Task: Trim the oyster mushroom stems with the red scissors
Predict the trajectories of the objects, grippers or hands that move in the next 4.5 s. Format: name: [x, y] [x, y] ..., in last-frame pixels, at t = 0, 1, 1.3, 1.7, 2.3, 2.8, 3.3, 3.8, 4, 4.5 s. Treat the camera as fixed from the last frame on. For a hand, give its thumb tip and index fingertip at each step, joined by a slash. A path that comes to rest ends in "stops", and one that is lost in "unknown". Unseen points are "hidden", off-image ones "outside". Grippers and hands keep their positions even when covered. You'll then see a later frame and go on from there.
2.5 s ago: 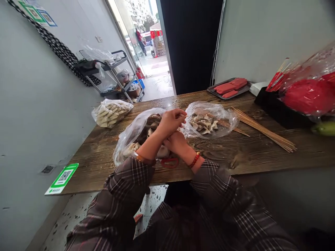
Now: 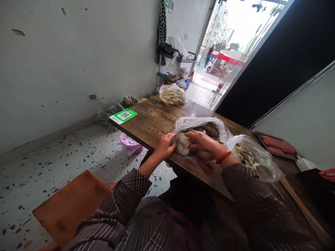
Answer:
oyster mushroom cluster: [183, 144] [196, 133] [198, 133] [203, 131] [200, 129] [188, 135] [178, 131] [188, 131] [188, 132] [192, 139]
pale oyster mushroom clump: hidden hidden hidden hidden hidden hidden [220, 137] [223, 142] [224, 141] [208, 136]
left hand: [176, 144]/[178, 136] [203, 142]/[197, 135] [201, 143]/[196, 140] [193, 139]/[191, 138] [185, 138]/[183, 132] [197, 142]/[193, 137] [186, 136]/[183, 134] [180, 132]/[183, 127] [182, 136]/[183, 133] [195, 134]/[193, 128]
right hand: [190, 147]/[183, 138] [200, 139]/[200, 133] [202, 140]/[200, 136] [203, 136]/[203, 138] [203, 133]/[203, 136] [194, 139]/[193, 134] [208, 137]/[207, 136] [217, 143]/[215, 145] [219, 144]/[217, 146] [212, 142]/[211, 139]

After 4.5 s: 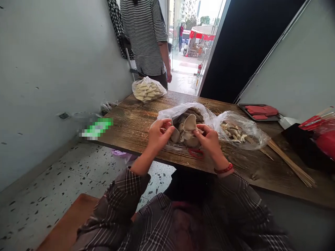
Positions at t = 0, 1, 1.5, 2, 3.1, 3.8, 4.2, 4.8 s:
red-handled scissors: [194, 151] [195, 149] [198, 150] [200, 158] [213, 150] [201, 153] [199, 152] [198, 150]
left hand: [174, 128]/[172, 122] [182, 129]/[177, 124] [181, 128]/[175, 123] [179, 130]/[175, 123] [184, 137]/[180, 130] [181, 136]/[176, 129] [182, 138]/[178, 131] [181, 137]/[178, 132]
right hand: [193, 131]/[193, 128] [194, 153]/[192, 151] [199, 159]/[194, 156] [200, 164]/[196, 159] [211, 158]/[214, 151] [197, 160]/[196, 148] [196, 155]/[194, 146] [197, 153]/[195, 146]

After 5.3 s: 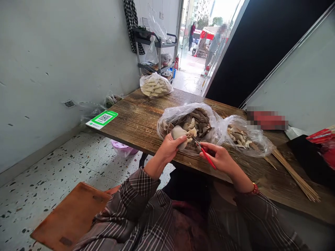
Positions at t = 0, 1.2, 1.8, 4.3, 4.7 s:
red-handled scissors: [203, 151] [203, 133] [250, 121] [259, 128] [257, 128]
oyster mushroom cluster: [182, 135] [195, 139] [236, 120] hidden hidden
left hand: [190, 136]/[187, 136] [204, 151]/[203, 144] [224, 131]/[219, 127] unknown
right hand: [199, 153]/[197, 145] [197, 139]/[197, 126] [242, 120]/[244, 116] [250, 127]/[256, 122] [250, 125]/[256, 122]

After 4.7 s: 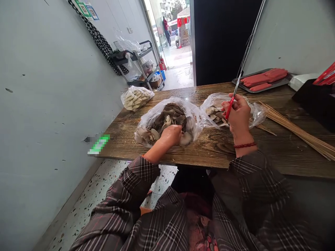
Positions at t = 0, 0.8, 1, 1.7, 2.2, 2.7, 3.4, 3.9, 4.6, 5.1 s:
red-handled scissors: [231, 102] [217, 107] [216, 107] [210, 114] [193, 143] [188, 146] [176, 135] [172, 136] [191, 127] [213, 115]
grey-capped oyster mushroom: [185, 138] [185, 139] [185, 138] [172, 117] [172, 127] [171, 130] [174, 136] [173, 136] [158, 129] [200, 101]
left hand: [180, 133]/[181, 134] [184, 135]/[186, 135] [183, 138]/[193, 137] [171, 118]/[166, 120] [169, 128]/[166, 128] [164, 132]/[162, 132] [167, 142]/[168, 131] [167, 143]/[168, 129] [155, 132]/[152, 123] [201, 107]/[201, 98]
right hand: [222, 102]/[228, 96] [209, 110]/[213, 101] [208, 110]/[212, 101] [203, 116]/[206, 108] [187, 145]/[187, 136] [183, 149]/[182, 141] [165, 140]/[173, 127] [168, 142]/[169, 130] [179, 131]/[187, 121] unknown

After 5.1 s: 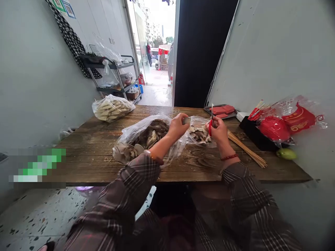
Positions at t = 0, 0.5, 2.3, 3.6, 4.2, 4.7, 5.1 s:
red-handled scissors: [198, 134] [212, 126] hidden [171, 145] [178, 149] [171, 147] [168, 147]
pale oyster mushroom clump: hidden hidden [158, 150] [162, 152] [152, 158] [150, 156] [155, 158]
left hand: [188, 127]/[189, 119] [173, 124]/[172, 118] [152, 147]/[151, 143] [165, 155]/[162, 151] [154, 162]/[154, 158] [155, 159]/[152, 152] [157, 162]/[157, 154]

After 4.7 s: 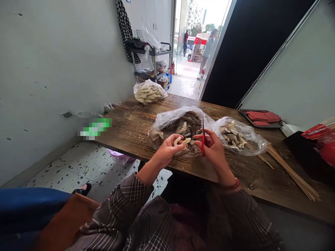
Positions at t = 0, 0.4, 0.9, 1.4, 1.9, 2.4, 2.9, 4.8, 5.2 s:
red-handled scissors: [203, 139] [200, 139] [207, 154] [204, 157] [204, 161] [204, 149] [200, 148] [254, 134] [255, 137]
pale oyster mushroom clump: [182, 142] [186, 145] [178, 139] [184, 143] [184, 146] [187, 145] [187, 145] [231, 127] hidden
left hand: [188, 146]/[183, 139] [191, 150]/[188, 143] [183, 141]/[179, 140] [187, 148]/[185, 145] [187, 151]/[187, 149] [191, 147]/[186, 143] [192, 151]/[191, 143] [238, 124]/[233, 126] [229, 134]/[233, 132]
right hand: [194, 141]/[200, 131] [192, 141]/[198, 133] [199, 155]/[200, 145] [196, 159]/[193, 151] [197, 161]/[195, 158] [194, 151]/[199, 141] [194, 152]/[196, 141] [247, 131]/[249, 128] [248, 135]/[250, 130]

